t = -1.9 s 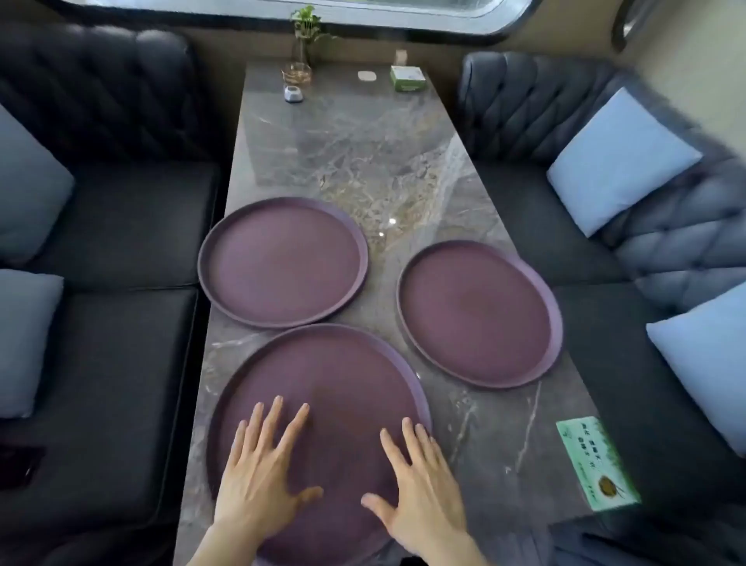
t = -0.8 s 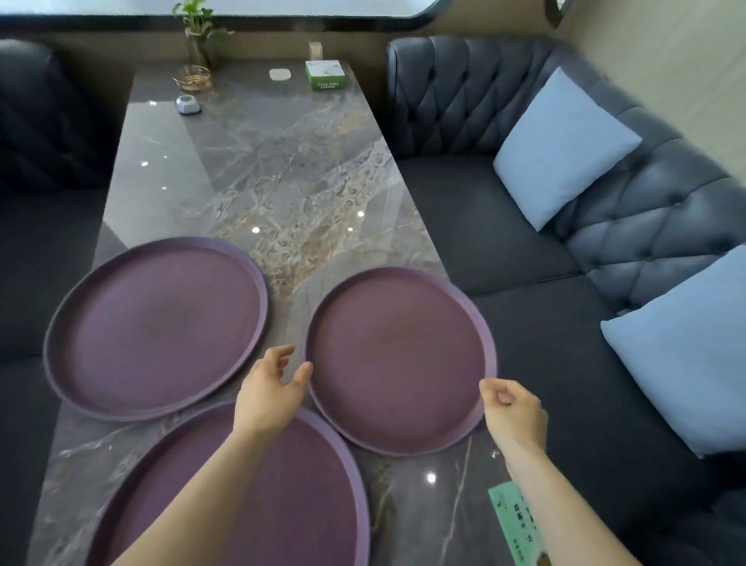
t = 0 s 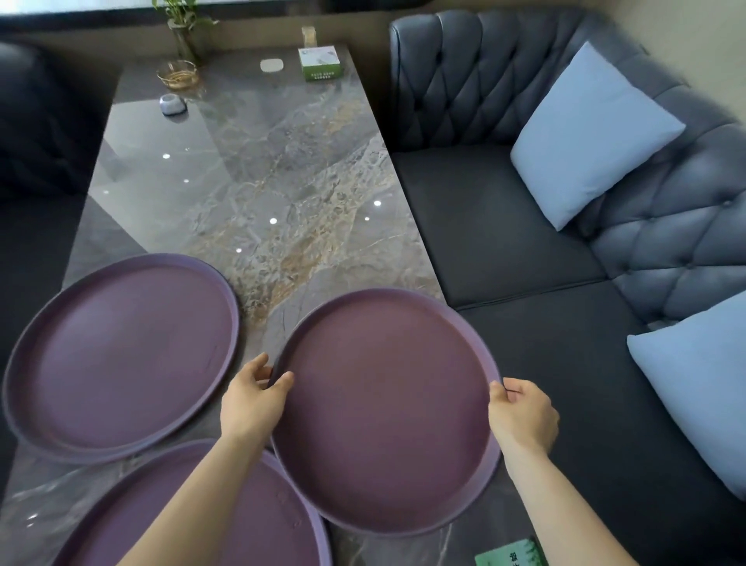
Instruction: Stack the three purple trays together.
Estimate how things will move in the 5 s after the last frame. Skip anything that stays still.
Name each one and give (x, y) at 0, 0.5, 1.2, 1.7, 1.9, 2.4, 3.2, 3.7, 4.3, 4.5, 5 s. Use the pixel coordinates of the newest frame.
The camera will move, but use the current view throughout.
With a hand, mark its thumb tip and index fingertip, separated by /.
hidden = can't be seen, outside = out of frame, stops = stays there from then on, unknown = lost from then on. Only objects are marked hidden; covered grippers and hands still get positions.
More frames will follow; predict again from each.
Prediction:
round purple tray: (386, 411) (255, 514) outside (231, 564) (243, 558) (289, 545) (276, 515) (276, 515) hidden hidden hidden
round purple tray: (122, 357) (122, 357) (122, 357) (122, 357) (122, 357) (122, 357) (128, 357) (180, 379) (252, 558) outside outside
left hand: (289, 372)/(265, 355) (84, 502)/(74, 511) outside outside/(47, 554) outside/(55, 555) (75, 506)/(73, 510) (20, 368)/outside (12, 385)/outside (104, 546)/(90, 535) outside/(89, 556) outside/(86, 561)
right hand: (498, 384)/(502, 386) (374, 498)/(381, 488) outside/(336, 546) outside/(333, 541) outside/(342, 538) (338, 516)/(360, 479) (182, 324)/(231, 295) (269, 345)/(304, 339) outside outside outside

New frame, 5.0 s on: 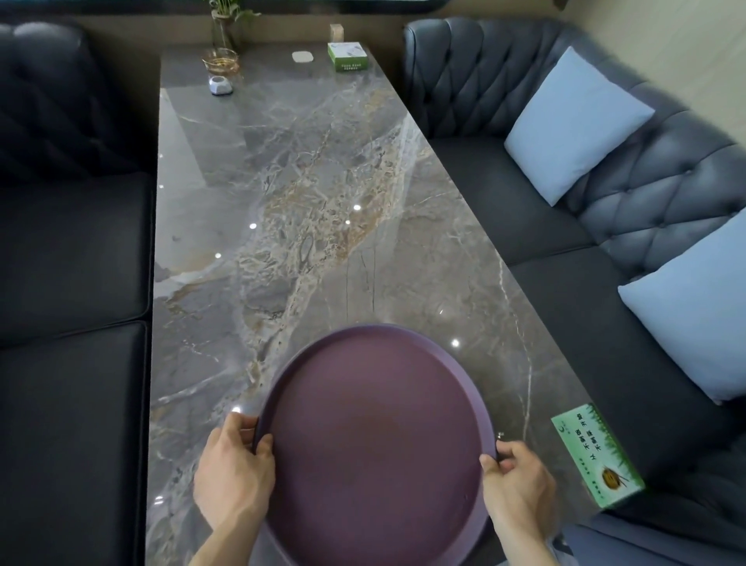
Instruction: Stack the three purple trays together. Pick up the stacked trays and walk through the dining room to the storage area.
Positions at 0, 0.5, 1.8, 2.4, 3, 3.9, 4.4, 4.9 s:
round purple tray: (377, 449) (375, 450) (66, 16) hidden hidden hidden hidden hidden
left hand: (264, 437)/(258, 428) (266, 438)/(259, 429) outside unknown
right hand: (485, 459)/(491, 453) (487, 459)/(493, 459) outside unknown

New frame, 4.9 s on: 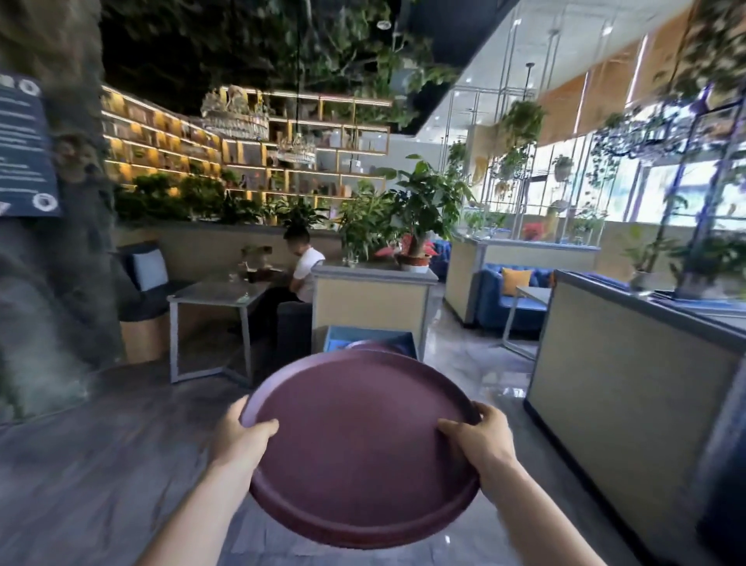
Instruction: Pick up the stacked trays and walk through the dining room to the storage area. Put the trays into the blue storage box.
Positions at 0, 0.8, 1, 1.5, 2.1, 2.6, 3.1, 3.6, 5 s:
round purple tray: (362, 443) (396, 390) (384, 366) (372, 335) (376, 323) (372, 342) (373, 353) (374, 353) (375, 360)
left hand: (275, 420)/(259, 394) (343, 373)/(331, 357) (339, 349)/(326, 339) (338, 322)/(329, 313) (352, 317)/(344, 309) (349, 340)/(340, 335) (351, 349)/(341, 346) (351, 351)/(342, 347) (358, 350)/(347, 336)
right hand: (437, 428)/(452, 413) (441, 382)/(454, 378) (422, 359)/(433, 355) (402, 331)/(415, 329) (400, 321)/(410, 323) (399, 342)/(404, 343) (398, 351)/(405, 354) (399, 350)/(404, 353) (395, 357)/(409, 351)

